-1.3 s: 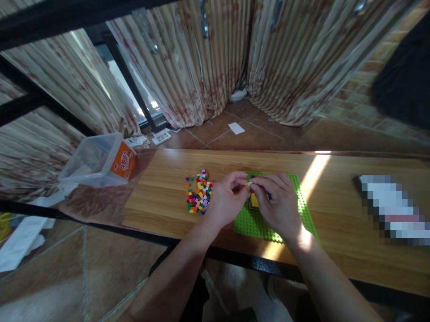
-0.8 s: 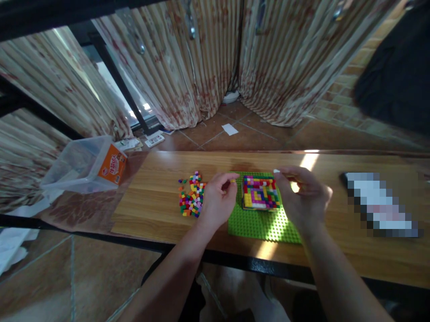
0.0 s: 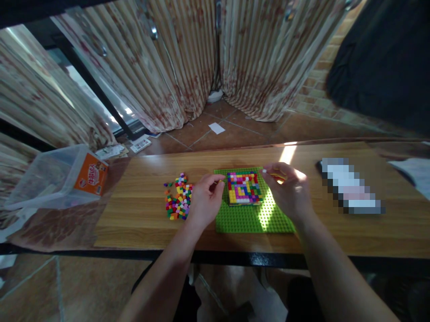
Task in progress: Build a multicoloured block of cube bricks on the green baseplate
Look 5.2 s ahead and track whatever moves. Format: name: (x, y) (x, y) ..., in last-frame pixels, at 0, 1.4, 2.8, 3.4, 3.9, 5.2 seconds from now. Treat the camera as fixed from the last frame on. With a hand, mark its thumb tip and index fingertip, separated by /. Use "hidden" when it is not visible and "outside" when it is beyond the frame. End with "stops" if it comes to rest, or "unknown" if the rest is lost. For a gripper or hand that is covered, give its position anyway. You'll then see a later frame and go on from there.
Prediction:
white cube brick: (265, 171) (254, 179) (252, 177) hidden hidden hidden
yellow cube brick: (219, 182) (220, 182) (222, 182) (227, 183) (244, 177) (253, 177)
right hand: (262, 174)/(263, 172) (255, 179)/(254, 180) (253, 178)/(254, 172) (231, 187)/(226, 183) (247, 181)/(246, 178) (252, 179)/(254, 174)

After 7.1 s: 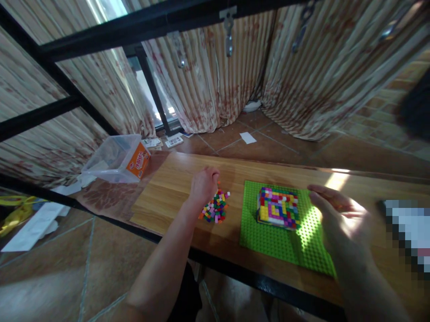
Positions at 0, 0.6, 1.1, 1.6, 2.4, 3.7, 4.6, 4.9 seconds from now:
pink cube brick: hidden (267, 199) (328, 195) (299, 204) (295, 200) hidden hidden hidden
left hand: (216, 176)/(221, 177) (273, 196)/(266, 202) (268, 196)/(269, 201) (265, 201)/(269, 200) (261, 199)/(265, 196) (250, 195)/(251, 186) (219, 184)/(220, 185) (220, 187)/(223, 190)
right hand: (307, 193)/(311, 188) (268, 204)/(265, 199) (328, 197)/(328, 197) (301, 205)/(300, 205) (294, 203)/(297, 200) (297, 207)/(296, 198) (308, 201)/(309, 198) (304, 199)/(305, 196)

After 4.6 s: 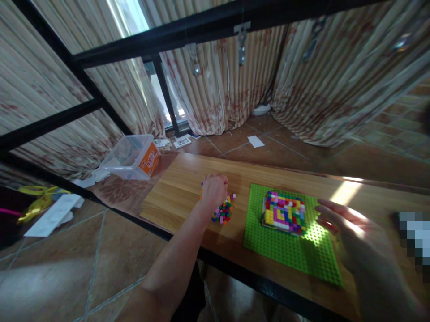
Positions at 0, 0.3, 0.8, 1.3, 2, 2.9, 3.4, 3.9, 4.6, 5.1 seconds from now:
orange cube brick: hidden hidden (248, 187) (278, 201) (307, 206) (303, 206) hidden hidden hidden hidden
left hand: (225, 185)/(227, 187) (227, 189)/(229, 191) (246, 189)/(251, 189) (277, 206)/(280, 188) (287, 212)/(289, 211) (298, 226)/(299, 218) (287, 214)/(286, 213) (284, 208)/(287, 206) (292, 208)/(303, 211) (296, 208)/(303, 212)
right hand: (315, 207)/(317, 204) (312, 205)/(313, 203) (318, 200)/(319, 195) (287, 206)/(277, 201) (316, 211)/(309, 209) (302, 207)/(306, 201) (296, 201)/(300, 198) (295, 201)/(300, 199) (310, 199)/(304, 200) (307, 201)/(303, 200)

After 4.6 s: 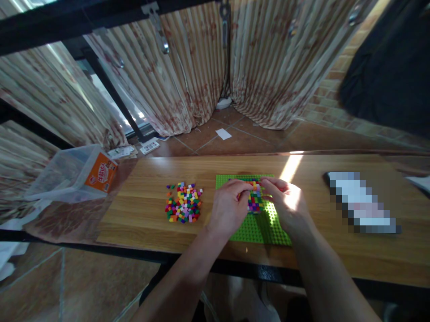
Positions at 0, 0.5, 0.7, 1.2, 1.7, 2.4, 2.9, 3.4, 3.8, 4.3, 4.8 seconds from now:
left hand: (248, 191)/(257, 191) (253, 190)/(259, 192) (250, 190)/(257, 189) (249, 191)/(256, 188) (250, 194)/(259, 191) (252, 196)/(260, 191) (252, 198)/(260, 190) (253, 198)/(259, 189) (246, 196)/(249, 184) (159, 189)/(167, 181) (173, 191)/(180, 189)
right hand: (261, 180)/(259, 181) (260, 181)/(258, 181) (259, 182)/(258, 181) (251, 182)/(255, 181) (248, 183)/(253, 182) (252, 185)/(254, 184) (252, 185)/(255, 183) (251, 185)/(254, 182) (253, 187)/(257, 185) (258, 188)/(263, 183) (259, 186)/(262, 183)

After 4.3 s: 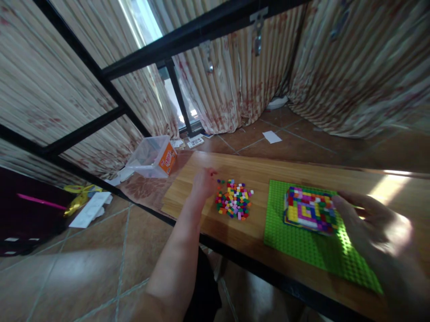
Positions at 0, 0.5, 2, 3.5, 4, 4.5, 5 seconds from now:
dark green cube brick: (222, 182) (225, 181) (351, 197) (317, 198) (317, 198) hidden hidden
purple cube brick: (218, 181) hidden (297, 193) (297, 195) (298, 196) (301, 192) (303, 196)
left hand: (211, 179)/(217, 174) (222, 184)/(227, 184) (298, 194)/(304, 196) (299, 197)/(301, 204) (301, 199)/(303, 207) (305, 194)/(303, 202) (308, 189)/(299, 201)
right hand: (330, 202)/(336, 198) (330, 201)/(334, 198) (354, 198)/(350, 192) (315, 198)/(318, 196) (315, 198)/(317, 196) (324, 197)/(321, 193) (307, 200)/(301, 194)

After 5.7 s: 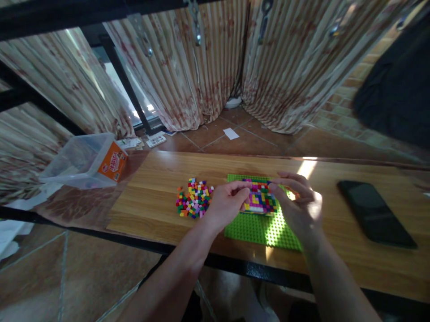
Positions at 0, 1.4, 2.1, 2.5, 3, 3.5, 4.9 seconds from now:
purple cube brick: (270, 184) (261, 188) hidden hidden hidden hidden hidden
red cube brick: hidden hidden hidden hidden (212, 194) (232, 187) (256, 190)
left hand: (249, 190)/(257, 188) (260, 205)/(262, 193) (253, 203)/(258, 196) (206, 201)/(212, 196) (209, 202)/(212, 205) (231, 191)/(235, 188) (255, 200)/(259, 192)
right hand: (272, 185)/(272, 185) (259, 185)/(264, 181) (260, 189)/(264, 183) (272, 186)/(273, 183) (272, 183)/(272, 183) (271, 184)/(269, 182) (260, 189)/(257, 188)

